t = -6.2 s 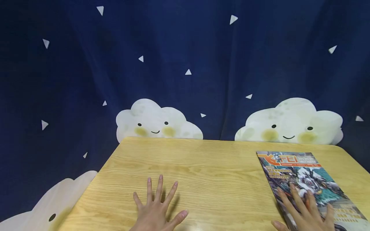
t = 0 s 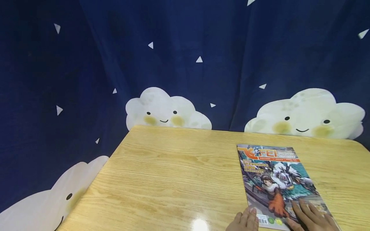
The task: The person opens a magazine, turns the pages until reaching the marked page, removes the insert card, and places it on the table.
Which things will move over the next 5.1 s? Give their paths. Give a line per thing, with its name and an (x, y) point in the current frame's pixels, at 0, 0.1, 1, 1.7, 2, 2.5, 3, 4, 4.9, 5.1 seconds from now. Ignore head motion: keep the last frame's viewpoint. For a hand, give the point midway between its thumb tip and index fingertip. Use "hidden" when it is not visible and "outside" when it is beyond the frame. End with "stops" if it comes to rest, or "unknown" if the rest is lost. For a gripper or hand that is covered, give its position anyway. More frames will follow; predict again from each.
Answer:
illustrated magazine: (279, 182) (278, 182) (282, 182) (288, 181) (286, 181) (286, 180) (286, 180) (285, 182) (280, 183) (280, 183)
left hand: (261, 229) (260, 228) (260, 230) (268, 225) (263, 228) (262, 229) outside (264, 171) (259, 152) (259, 153)
right hand: (290, 211) (289, 211) (302, 218) (310, 223) (311, 224) (311, 223) (309, 225) (302, 186) (289, 157) (291, 157)

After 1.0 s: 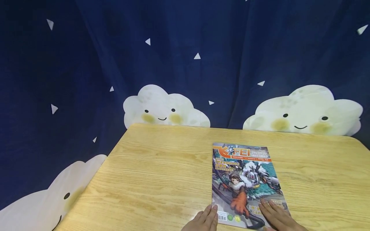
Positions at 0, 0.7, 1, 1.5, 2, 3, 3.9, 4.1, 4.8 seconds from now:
left hand: (220, 226) (224, 221) (221, 224) (221, 224) (222, 228) (231, 169) (232, 151) (232, 152) (236, 160)
right hand: (261, 216) (263, 220) (264, 221) (264, 220) (263, 222) (265, 185) (261, 156) (262, 156) (266, 161)

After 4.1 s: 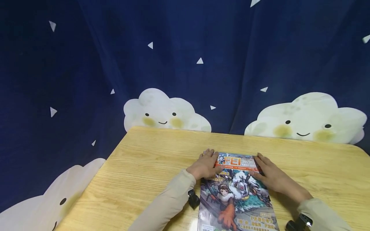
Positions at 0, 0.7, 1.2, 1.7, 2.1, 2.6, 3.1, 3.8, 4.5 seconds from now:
illustrated magazine: (236, 192) (239, 197) (242, 199) stops
left hand: (222, 159) (226, 168) (228, 170) (229, 170) (229, 170) (230, 170) (230, 168) (230, 166) (223, 164)
right hand: (253, 165) (257, 170) (258, 173) (258, 173) (259, 173) (262, 167) (266, 164) (268, 161) (262, 172)

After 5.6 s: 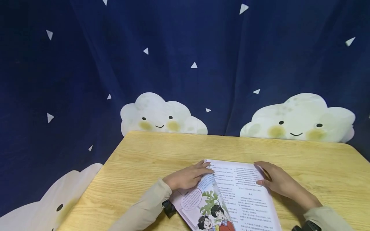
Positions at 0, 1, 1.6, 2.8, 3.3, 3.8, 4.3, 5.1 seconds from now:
illustrated magazine: (228, 199) (222, 199) (210, 199) stops
left hand: (210, 173) (208, 176) (200, 185) (220, 179) (221, 179) (221, 179) (222, 177) (222, 174)
right hand: (256, 172) (257, 172) (257, 172) (258, 172) (257, 171) (259, 171) (259, 168) (266, 162)

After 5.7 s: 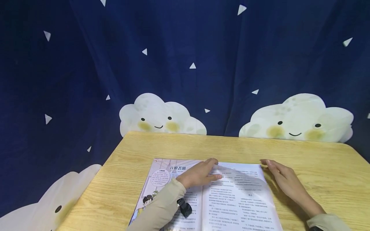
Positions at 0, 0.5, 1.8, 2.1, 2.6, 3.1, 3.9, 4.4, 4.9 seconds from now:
left hand: (222, 169) (219, 168) (221, 175) (219, 177) (220, 183) (215, 189) (209, 187) (219, 177) (219, 176)
right hand: (266, 161) (257, 170) (256, 172) (256, 172) (256, 169) stops

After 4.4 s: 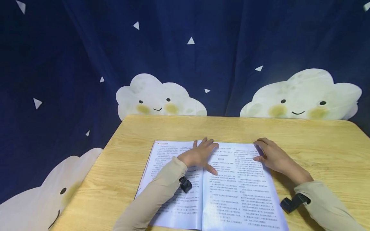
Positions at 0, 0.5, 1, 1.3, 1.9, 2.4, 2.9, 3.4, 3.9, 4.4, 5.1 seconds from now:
right hand: (255, 150) (255, 150) (255, 150) (257, 148) (259, 147) (261, 142) (259, 143) (257, 144) (256, 145) (255, 148) (255, 152)

